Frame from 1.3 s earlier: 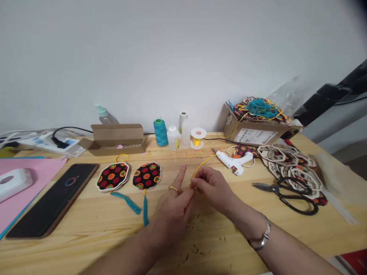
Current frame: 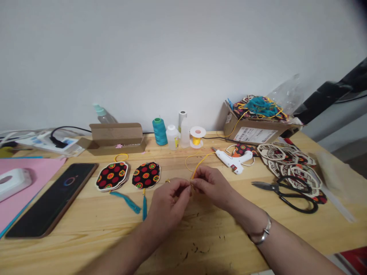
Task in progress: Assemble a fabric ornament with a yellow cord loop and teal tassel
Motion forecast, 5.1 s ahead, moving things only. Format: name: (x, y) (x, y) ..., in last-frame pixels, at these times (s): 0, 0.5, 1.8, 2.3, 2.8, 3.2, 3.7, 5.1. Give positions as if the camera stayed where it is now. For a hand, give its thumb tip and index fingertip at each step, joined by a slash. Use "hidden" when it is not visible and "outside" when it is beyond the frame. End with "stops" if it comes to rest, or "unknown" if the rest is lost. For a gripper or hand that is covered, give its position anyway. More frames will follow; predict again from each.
yellow cord loop: (196, 171) (194, 172) (190, 172) (186, 171) (187, 172) (190, 171) stops
left hand: (190, 188)/(194, 189) (191, 184)/(195, 187) (190, 184)/(190, 186) (185, 179)/(185, 179) (187, 181)/(185, 181) (189, 181)/(189, 185) (191, 183)/(191, 189) (192, 184)/(192, 189)
right hand: (192, 181)/(195, 184) (191, 183)/(194, 186) (191, 186)/(188, 183) (189, 188)/(190, 193) (188, 198)/(184, 197) (191, 175)/(191, 183) (189, 178)/(193, 189) (186, 188)/(189, 182)

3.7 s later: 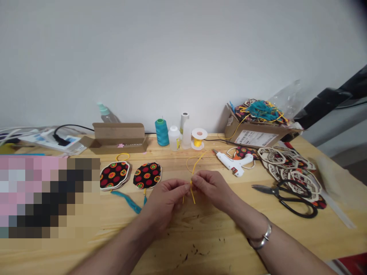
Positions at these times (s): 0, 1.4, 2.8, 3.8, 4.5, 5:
left hand: (193, 184)/(192, 190) (193, 185)/(193, 190) (191, 184)/(193, 190) (190, 191)/(195, 192) (192, 188)/(191, 177) (190, 187)/(194, 187)
right hand: (190, 179)/(194, 190) (188, 188)/(190, 183) (190, 183)/(192, 185) (193, 179)/(196, 183) (192, 182)/(194, 187) (191, 183)/(191, 187)

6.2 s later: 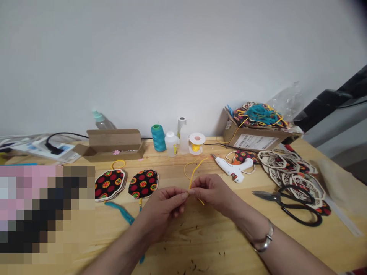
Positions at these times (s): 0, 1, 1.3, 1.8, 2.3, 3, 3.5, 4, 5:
yellow cord loop: (192, 179) (189, 180) (190, 181) (189, 182) (187, 183) (183, 182) (180, 180) (182, 181) (194, 182)
left hand: (188, 194)/(189, 201) (190, 196)/(192, 196) (190, 197)/(191, 198) (191, 196)/(191, 197) (191, 197)/(190, 202) (187, 191)/(187, 196) (184, 186)/(184, 192) (184, 189)/(184, 191) (192, 199)/(189, 211)
right hand: (189, 192)/(192, 194) (189, 193)/(189, 195) (187, 192)/(191, 194) (187, 192)/(191, 194) (187, 194)/(191, 196) (189, 192)/(187, 194) (191, 195)/(186, 195) (186, 209)/(182, 206) (191, 185)/(196, 195)

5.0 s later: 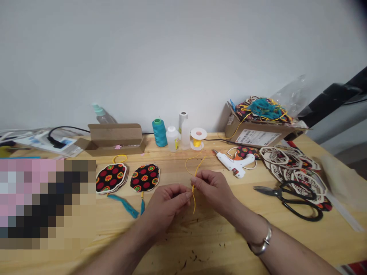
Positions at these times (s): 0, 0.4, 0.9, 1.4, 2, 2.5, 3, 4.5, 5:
yellow cord loop: (195, 176) (200, 180) (190, 177) (191, 175) (191, 173) (193, 173) (194, 173) (188, 170) (189, 173)
left hand: (194, 192)/(190, 204) (196, 195)/(193, 204) (191, 187)/(190, 195) (190, 187)/(189, 198) (191, 187)/(189, 193) (189, 184)/(189, 188) (185, 193)/(192, 194) (189, 193)/(194, 188) (189, 190)/(192, 191)
right hand: (192, 179)/(197, 188) (202, 163)/(205, 174) (184, 187)/(186, 188) (188, 186)/(192, 189) (192, 184)/(191, 188) (193, 180)/(195, 188) (191, 181)/(194, 187) (192, 185)/(190, 191) (191, 185)/(191, 188)

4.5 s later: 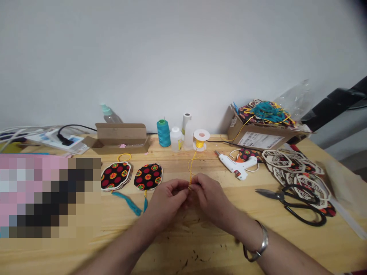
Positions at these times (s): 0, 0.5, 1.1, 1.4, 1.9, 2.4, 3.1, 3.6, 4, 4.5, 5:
left hand: (191, 192)/(196, 188) (192, 189)/(194, 190) (192, 189)/(193, 192) (191, 186)/(191, 191) (186, 180)/(186, 182) (188, 183)/(187, 184) (193, 189)/(194, 194) (193, 187)/(192, 186) stops
right hand: (194, 185)/(192, 191) (193, 185)/(193, 187) (192, 185)/(194, 186) (192, 184)/(190, 183) (193, 187)/(193, 194) (191, 202)/(189, 205) (192, 182)/(195, 187) (188, 193)/(188, 182) (190, 189)/(189, 181) stops

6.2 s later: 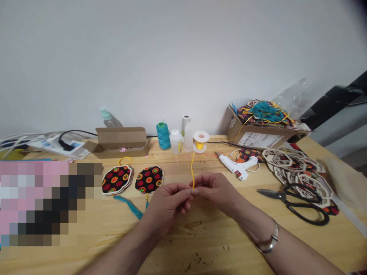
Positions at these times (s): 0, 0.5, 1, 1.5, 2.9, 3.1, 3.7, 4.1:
left hand: (194, 191)/(194, 195) (193, 189)/(193, 193) (195, 192)/(195, 196) (191, 195)/(198, 194) (192, 191)/(192, 188) (195, 191)/(195, 188) (194, 191)/(195, 194) (191, 187)/(191, 189)
right hand: (190, 192)/(190, 189) (193, 188)/(195, 190) (197, 184)/(200, 190) (196, 186)/(197, 190) (196, 185)/(196, 189) (196, 187)/(197, 190) (194, 187)/(193, 188) (194, 187)/(194, 190)

